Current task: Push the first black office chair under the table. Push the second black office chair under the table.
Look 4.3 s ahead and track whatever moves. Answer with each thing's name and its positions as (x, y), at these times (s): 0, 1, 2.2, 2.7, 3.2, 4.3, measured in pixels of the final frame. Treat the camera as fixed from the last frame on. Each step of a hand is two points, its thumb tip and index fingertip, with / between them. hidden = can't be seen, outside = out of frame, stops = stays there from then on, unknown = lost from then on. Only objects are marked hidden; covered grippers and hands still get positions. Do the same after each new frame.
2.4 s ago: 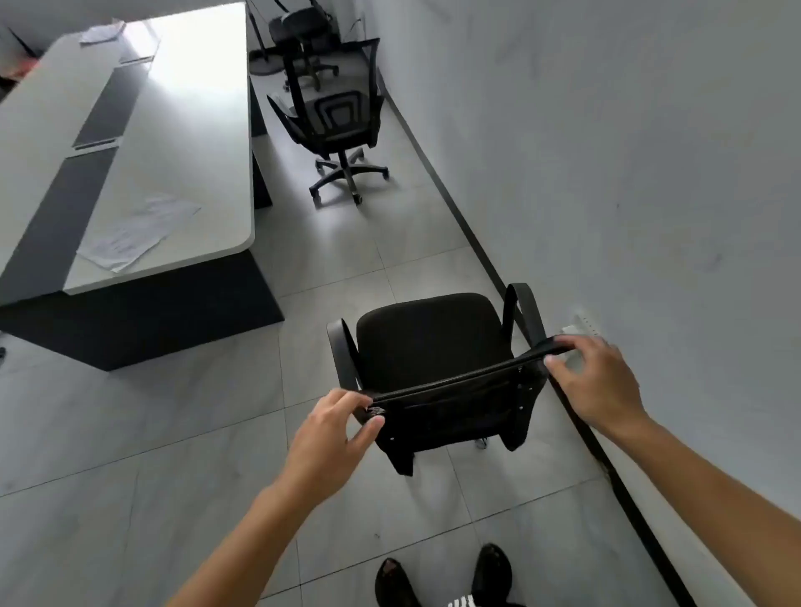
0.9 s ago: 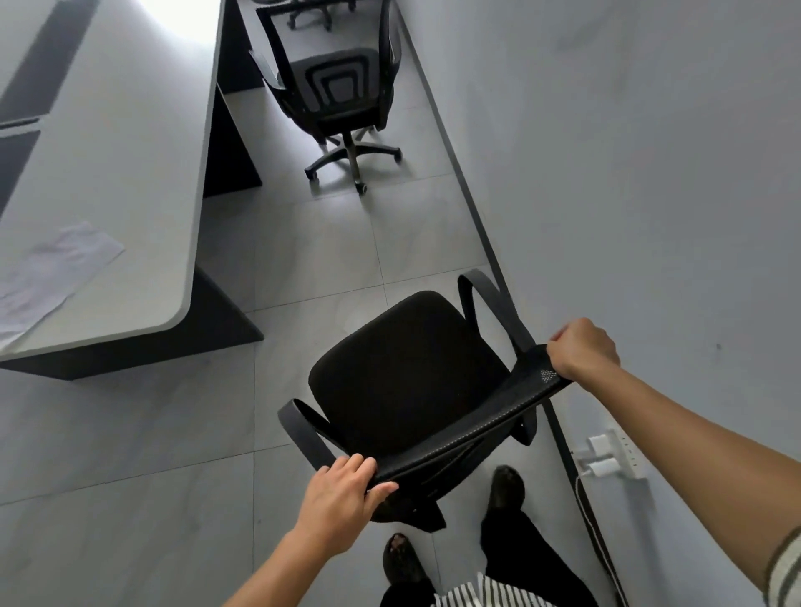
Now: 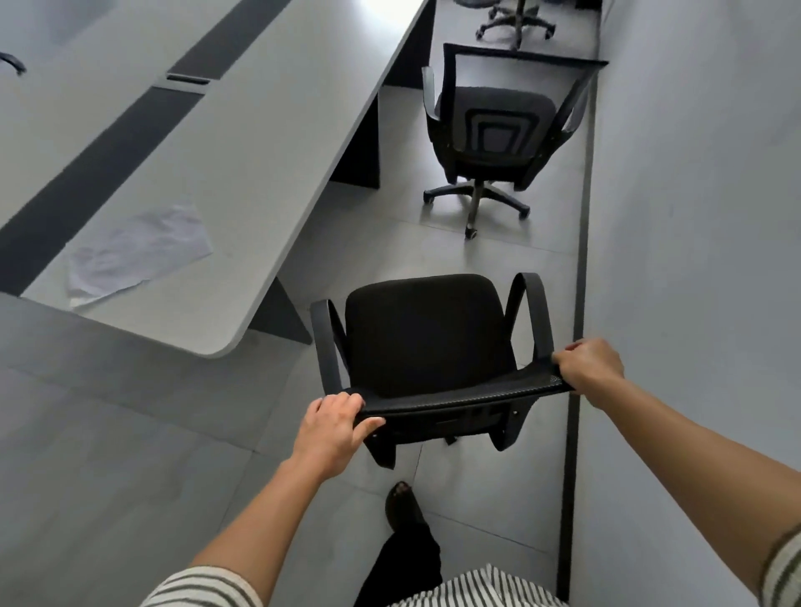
black mesh office chair: (436, 363) (399, 268) (368, 237) (357, 254) (363, 240) (335, 245)
left hand: (383, 415)/(362, 414) (402, 245)/(388, 251) (355, 156)/(347, 168) (338, 173)/(324, 181) (346, 156)/(337, 167) (467, 47)/(464, 53)
right hand: (553, 357)/(559, 365) (481, 131)/(485, 140) (371, 52)/(371, 61) (385, 79)/(402, 88) (371, 59)/(384, 67) (558, 33)/(555, 27)

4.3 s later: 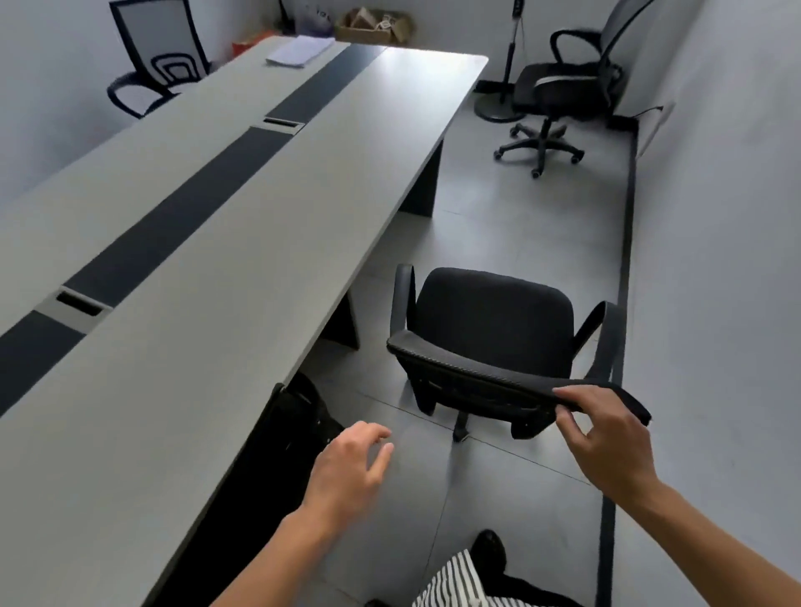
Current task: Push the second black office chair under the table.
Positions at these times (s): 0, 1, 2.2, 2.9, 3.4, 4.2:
black mesh office chair: (498, 350) (519, 302) (515, 196) (481, 173) (472, 177) (454, 178)
left hand: (391, 442)/(392, 432) (500, 267)/(487, 284) (539, 153)/(538, 160) (534, 125)/(537, 136) (535, 120)/(540, 130) (491, 125)/(495, 134)
right hand: (561, 411)/(556, 394) (633, 292)/(632, 306) (609, 130)/(609, 140) (550, 94)/(548, 105) (521, 84)/(517, 95) (483, 88)/(487, 99)

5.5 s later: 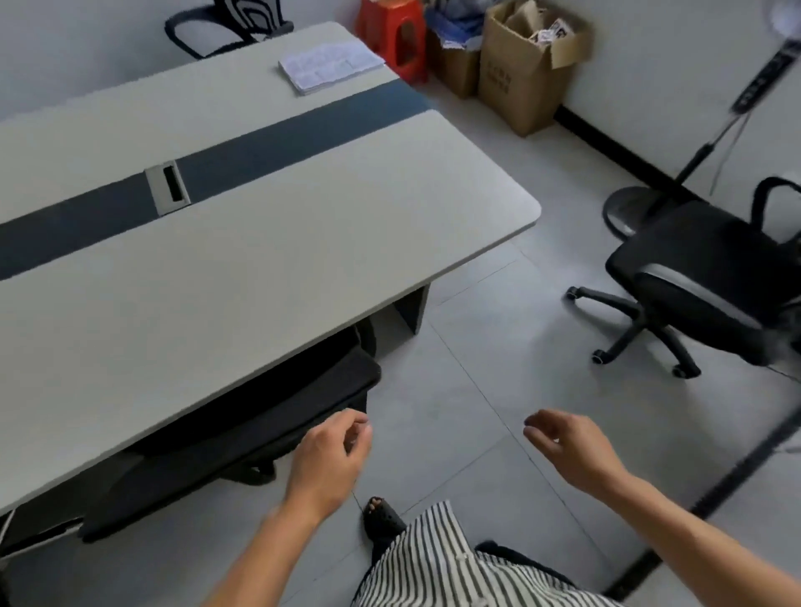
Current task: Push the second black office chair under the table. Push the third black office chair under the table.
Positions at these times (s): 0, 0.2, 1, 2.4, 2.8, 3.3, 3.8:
black mesh office chair: (707, 275) (707, 275) (707, 275) (682, 274) (663, 267) (625, 237) (561, 221)
left hand: (369, 427)/(370, 425) (473, 440)/(470, 438) (763, 280)/(754, 283) outside outside outside/(798, 187) (737, 129)/(705, 159)
right hand: (527, 430)/(525, 432) (642, 479)/(640, 482) outside outside outside outside (756, 94)/(762, 109)

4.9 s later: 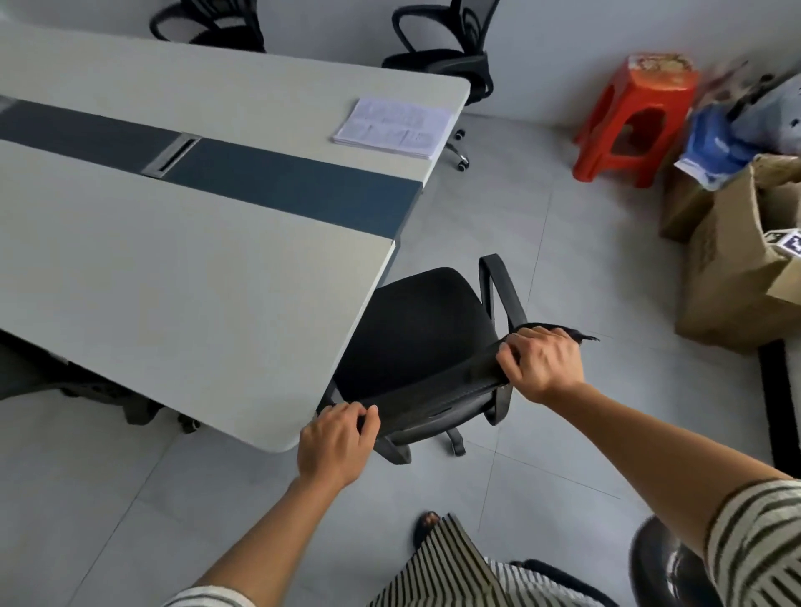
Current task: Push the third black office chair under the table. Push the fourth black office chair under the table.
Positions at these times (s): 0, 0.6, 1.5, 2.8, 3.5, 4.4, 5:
black mesh office chair: (425, 357) (423, 334) (431, 285) (447, 233) stops
left hand: (371, 406)/(360, 428) (411, 363)/(403, 391) (494, 241)/(489, 270) (568, 64)/(563, 69) outside outside outside
right hand: (508, 345)/(522, 366) (526, 291)/(536, 309) (523, 162)/(530, 176) (640, 65)/(637, 64) outside outside outside

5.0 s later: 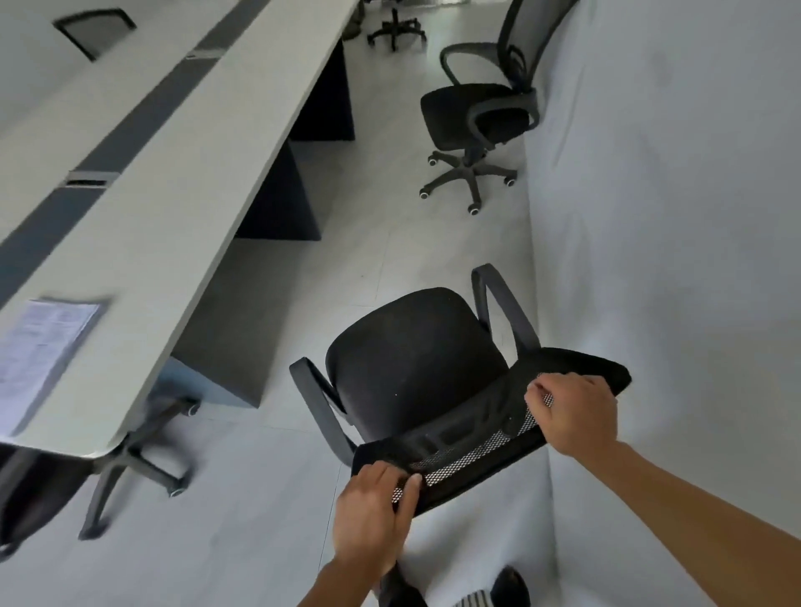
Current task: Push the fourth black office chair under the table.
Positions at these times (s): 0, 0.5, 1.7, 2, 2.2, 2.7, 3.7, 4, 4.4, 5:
black mesh office chair with chrome base: (438, 394) (408, 339) (366, 238) (352, 225) (346, 218) (336, 208) (298, 247) (290, 258) (286, 263) (284, 265)
left hand: (416, 473)/(411, 491) (364, 373)/(360, 385) (352, 192)/(354, 204) (345, 166)/(350, 174) (340, 151)/(342, 162) (362, 117)/(358, 143) (311, 152)/(319, 167) (255, 186)/(260, 200) (218, 203)/(224, 217) (223, 198)/(231, 212)
right hand: (534, 384)/(539, 397) (470, 300)/(480, 319) (402, 136)/(414, 148) (385, 110)/(397, 122) (375, 102)/(387, 113) (366, 91)/(377, 100) (297, 110)/(310, 116) (272, 132)/(289, 139) (256, 141)/(268, 147) (274, 130)/(275, 135)

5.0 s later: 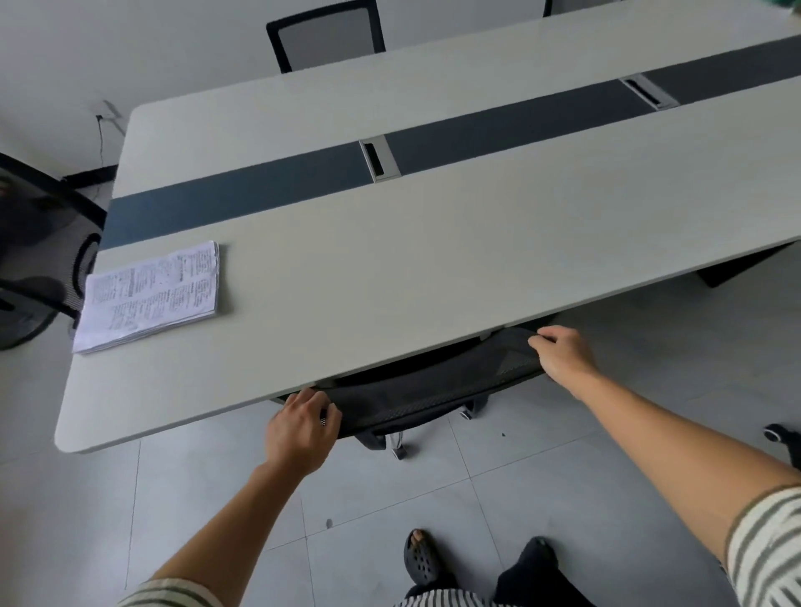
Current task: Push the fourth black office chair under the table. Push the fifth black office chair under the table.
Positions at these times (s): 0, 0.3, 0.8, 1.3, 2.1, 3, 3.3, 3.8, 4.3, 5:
black mesh office chair with chrome base: (419, 388) (446, 403) (379, 340) stops
black mesh office chair: (785, 441) (785, 441) (785, 441) (785, 441) outside outside outside outside outside outside
left hand: (330, 402)/(324, 417) (405, 420)/(402, 416) (773, 514)/(767, 507) outside outside outside outside outside outside outside
right hand: (531, 339)/(532, 334) (616, 447)/(613, 431) outside outside outside outside outside outside outside outside

